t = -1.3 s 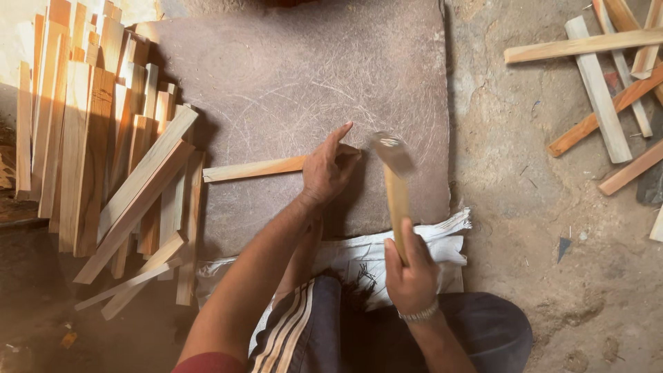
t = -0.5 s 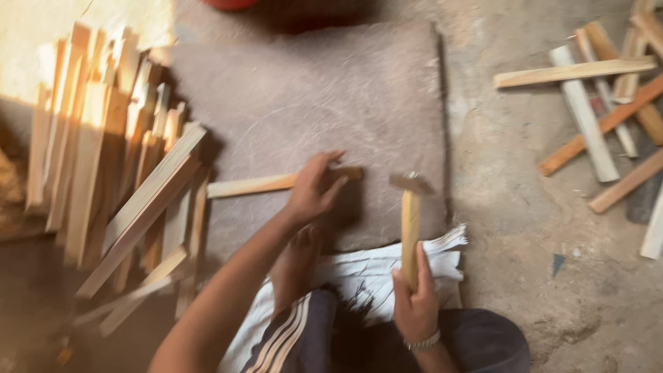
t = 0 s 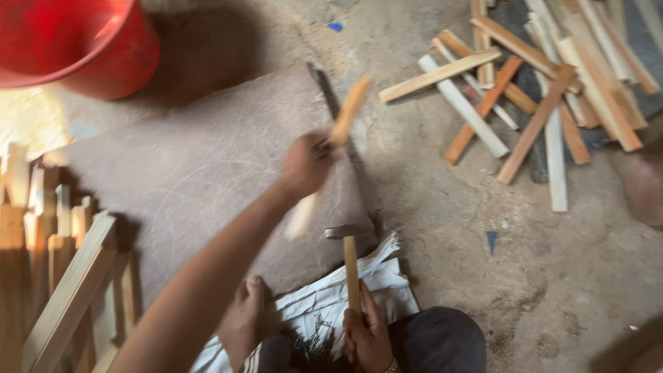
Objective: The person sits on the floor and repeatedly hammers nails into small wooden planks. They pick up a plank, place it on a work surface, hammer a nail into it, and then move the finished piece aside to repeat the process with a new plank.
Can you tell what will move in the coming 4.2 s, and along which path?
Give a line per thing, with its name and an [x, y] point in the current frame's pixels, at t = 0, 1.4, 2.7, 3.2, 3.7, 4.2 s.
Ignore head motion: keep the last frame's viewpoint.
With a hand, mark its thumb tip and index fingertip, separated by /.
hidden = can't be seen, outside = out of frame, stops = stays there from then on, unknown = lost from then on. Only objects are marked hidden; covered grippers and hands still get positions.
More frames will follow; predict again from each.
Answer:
hammer with wooden handle: [351, 271] [358, 262] [328, 242] [357, 255] [353, 257] [352, 253]
cream and orange wooden plank: [329, 155] hidden hidden [466, 95] stops
pale cream wooden plank: hidden [144, 213] [211, 243] [211, 243] [214, 243] [214, 237]
left hand: [343, 153]/[336, 143] [159, 238]/[145, 228] [279, 288]/[275, 267] [301, 274]/[307, 271] [284, 212]/[284, 210] [280, 203]/[284, 200]
right hand: [351, 312]/[360, 282] [353, 288]/[361, 254] [325, 284]/[340, 247] [352, 296]/[368, 259] stops

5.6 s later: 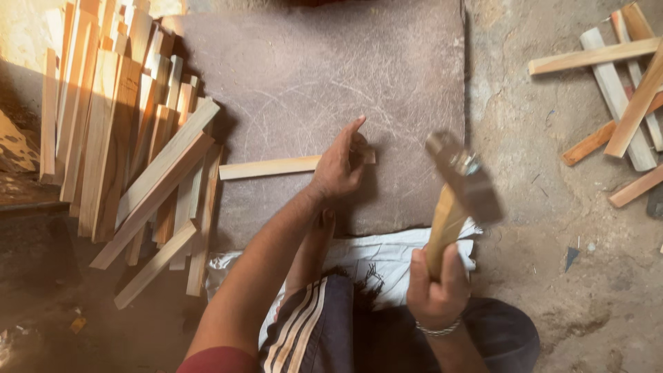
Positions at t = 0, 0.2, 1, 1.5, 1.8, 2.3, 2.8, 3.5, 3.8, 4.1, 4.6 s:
hammer with wooden handle: [451, 207] [391, 202] [429, 233] [389, 203] [411, 209] [421, 214] [421, 227] [417, 228] [417, 225] [418, 226] [421, 201]
pale cream wooden plank: [297, 164] [296, 166] [329, 147] [295, 162] [298, 161] [298, 161] [298, 161] [292, 158] stops
left hand: [359, 163]/[362, 118] [358, 162]/[363, 122] [280, 128]/[254, 110] [337, 236]/[330, 224] [330, 225]/[330, 210] [356, 301]/[356, 299] [374, 297]/[374, 288] [364, 155]/[367, 156] [360, 146]/[366, 142] [361, 147]/[365, 145] [367, 155]/[368, 125]
right hand: [413, 251]/[449, 237] [389, 249]/[405, 218] [411, 269]/[434, 244] [381, 243]/[399, 212] [395, 243]/[419, 213] [405, 252]/[429, 224] [406, 264]/[431, 237] [399, 263]/[425, 236] [399, 262]/[425, 235] [400, 262]/[427, 236] [409, 255]/[433, 225]

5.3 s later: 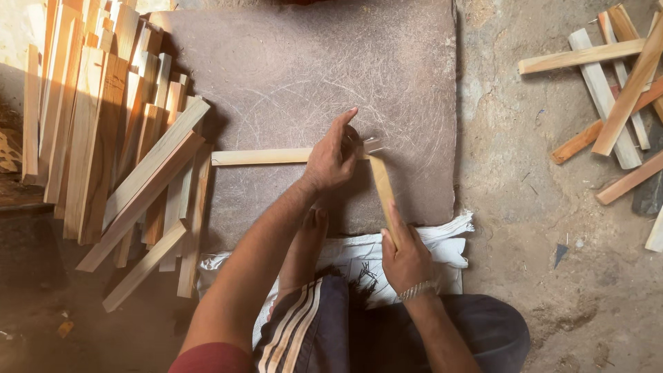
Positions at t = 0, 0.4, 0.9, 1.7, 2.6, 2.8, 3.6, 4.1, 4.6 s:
hammer with wooden handle: [384, 192] [418, 240] [414, 241] [403, 225] [407, 227] [403, 208] [399, 203] [421, 231] [419, 235]
pale cream wooden plank: [289, 155] [292, 155] outside hidden [612, 98] stops
tan wooden plank with wavy grain: [145, 266] [145, 266] [145, 266] [134, 249] [297, 163] [306, 161] [293, 163] [290, 159] [287, 159]
left hand: [354, 151]/[353, 109] [315, 168]/[319, 149] [546, 113]/[528, 58] [159, 243]/[144, 225] [334, 169]/[346, 152] [338, 257]/[321, 208] [362, 277]/[371, 271] [366, 154]/[367, 153] [362, 154]/[365, 154]
right hand: [386, 234]/[401, 206] [405, 275]/[426, 245] [405, 272]/[419, 246] [398, 256]/[403, 223] [392, 265]/[415, 235] [385, 247]/[412, 218] [388, 248]/[410, 214] [404, 270]/[429, 240] [402, 272]/[427, 241]

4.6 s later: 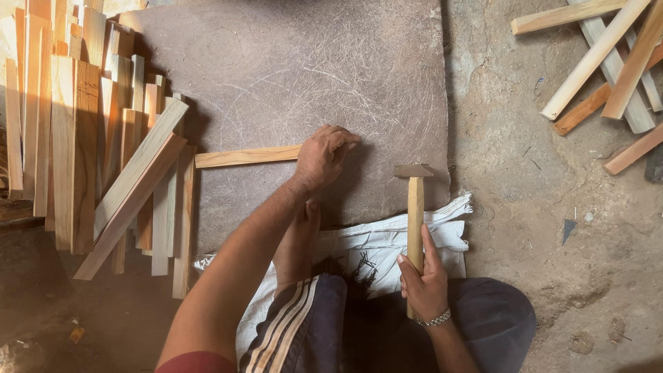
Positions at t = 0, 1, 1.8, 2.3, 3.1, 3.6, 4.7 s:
hammer with wooden handle: [415, 220] [413, 176] [425, 221] [418, 211] [397, 198] [419, 211] [417, 218]
tan wooden plank with wavy grain: [272, 154] [274, 155] [308, 147] [287, 153] [272, 158] stops
left hand: [351, 142]/[355, 142] [354, 150]/[348, 106] [371, 140]/[368, 119] [231, 157]/[197, 145] [366, 286]/[369, 285] [342, 177]/[341, 177] [340, 138]/[347, 136]
right hand: [400, 258]/[424, 225] [401, 233]/[424, 202] [406, 258]/[431, 230] [402, 247]/[426, 218] [383, 237]/[406, 203] [401, 252]/[425, 221] [400, 256]/[424, 227]

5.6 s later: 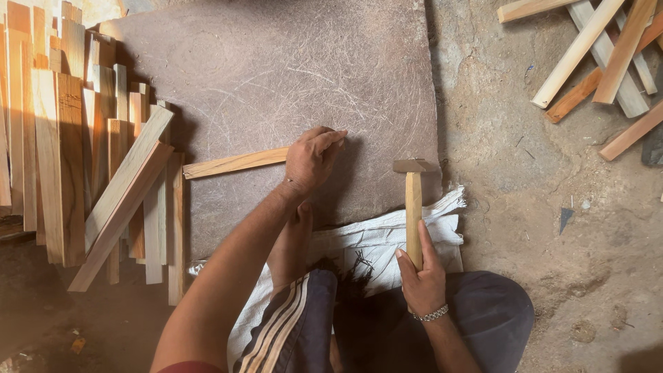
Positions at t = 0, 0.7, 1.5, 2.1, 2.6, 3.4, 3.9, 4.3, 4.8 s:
hammer with wooden handle: [413, 211] [378, 172] [404, 225] [393, 220] [395, 220] [393, 218] [396, 218] [395, 218] [402, 198]
tan wooden plank with wavy grain: [263, 157] [259, 158] [267, 156] outside hidden hidden hidden hidden hidden
orange wooden plank: [176, 229] [176, 229] [176, 229] [176, 229] [176, 229] [149, 215] [154, 234] [291, 179] [304, 159]
left hand: [340, 140]/[344, 137] [343, 143]/[330, 102] [274, 174]/[282, 146] [443, 121]/[435, 83] [172, 241]/[140, 237] [159, 244]/[144, 236] [155, 242]/[147, 243] [288, 184]/[293, 175] [320, 224]/[316, 206]
right hand: [399, 254]/[422, 224] [380, 228]/[393, 191] [392, 268]/[413, 236] [384, 258]/[400, 225] [386, 252]/[400, 219] [384, 250]/[402, 217] [387, 249]/[404, 217] [385, 253]/[403, 218] [381, 237]/[409, 206]

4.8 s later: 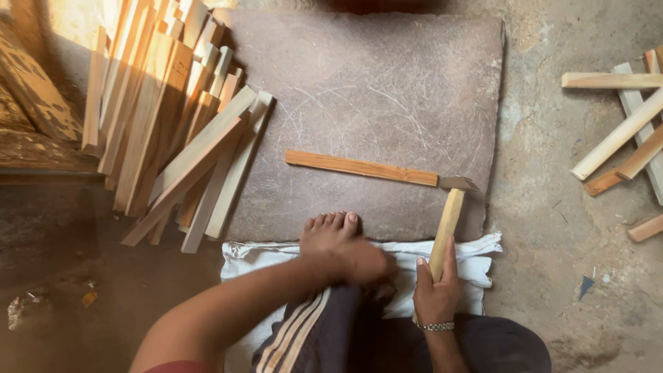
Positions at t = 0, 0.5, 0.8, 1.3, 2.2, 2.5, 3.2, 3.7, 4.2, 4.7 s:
hammer with wooden handle: [448, 225] [432, 229] [415, 217] [425, 218] [429, 252] [429, 251] [440, 224] [484, 209] [440, 250] [443, 251]
orange wooden plank: [362, 168] [325, 161] [324, 160] [325, 160] [318, 161] [317, 161] [317, 160] [322, 161] [323, 163] [372, 142]
left hand: [361, 232]/[360, 214] [346, 229]/[346, 212] [344, 229]/[347, 210] [388, 295]/[390, 289] [392, 170]/[395, 164] [391, 166]/[394, 163] [393, 172]/[397, 143] [387, 173]/[389, 128] [386, 176]/[391, 158] [330, 113]/[313, 85]
right hand: [419, 257]/[453, 233] [409, 265]/[439, 239] [396, 257]/[423, 227] [405, 263]/[432, 235] [411, 293]/[437, 264] [411, 291]/[435, 263] [424, 278]/[449, 251] [445, 267]/[484, 251] [421, 289]/[448, 262] [421, 287]/[448, 262]

